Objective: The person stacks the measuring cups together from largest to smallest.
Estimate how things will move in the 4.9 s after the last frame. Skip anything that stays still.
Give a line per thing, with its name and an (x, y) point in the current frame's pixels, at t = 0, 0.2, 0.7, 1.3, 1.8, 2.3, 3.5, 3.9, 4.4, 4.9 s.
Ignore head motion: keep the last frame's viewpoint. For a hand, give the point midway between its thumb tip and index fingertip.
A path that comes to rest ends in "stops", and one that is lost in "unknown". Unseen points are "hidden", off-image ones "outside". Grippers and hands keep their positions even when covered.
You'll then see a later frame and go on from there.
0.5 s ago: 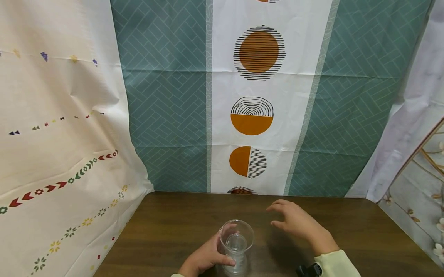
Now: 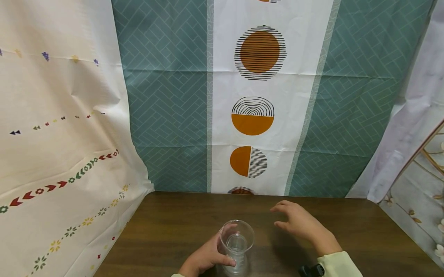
right hand: (271, 219) (273, 219) (275, 219) (280, 218) (284, 217) (286, 217) (290, 217) stops

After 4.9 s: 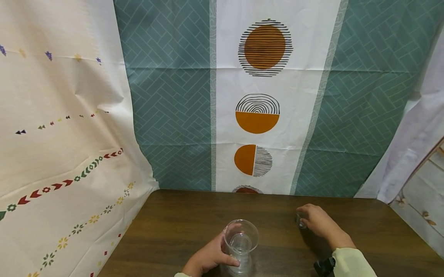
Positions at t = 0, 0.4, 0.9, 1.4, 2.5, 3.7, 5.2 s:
small clear measuring cup: (302, 220) (296, 217) (285, 215) (282, 216) (271, 218) (255, 221) (240, 238)
right hand: (297, 217) (292, 214) (281, 211) (276, 212) (265, 213) (249, 217) (234, 234)

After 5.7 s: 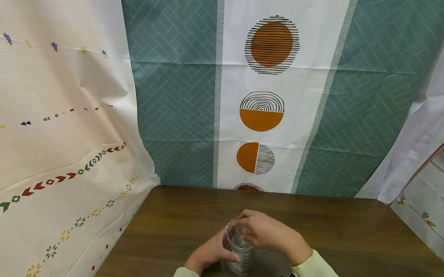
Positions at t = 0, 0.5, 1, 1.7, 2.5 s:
right hand: (235, 234) (235, 236) (236, 240) (237, 243) (238, 245)

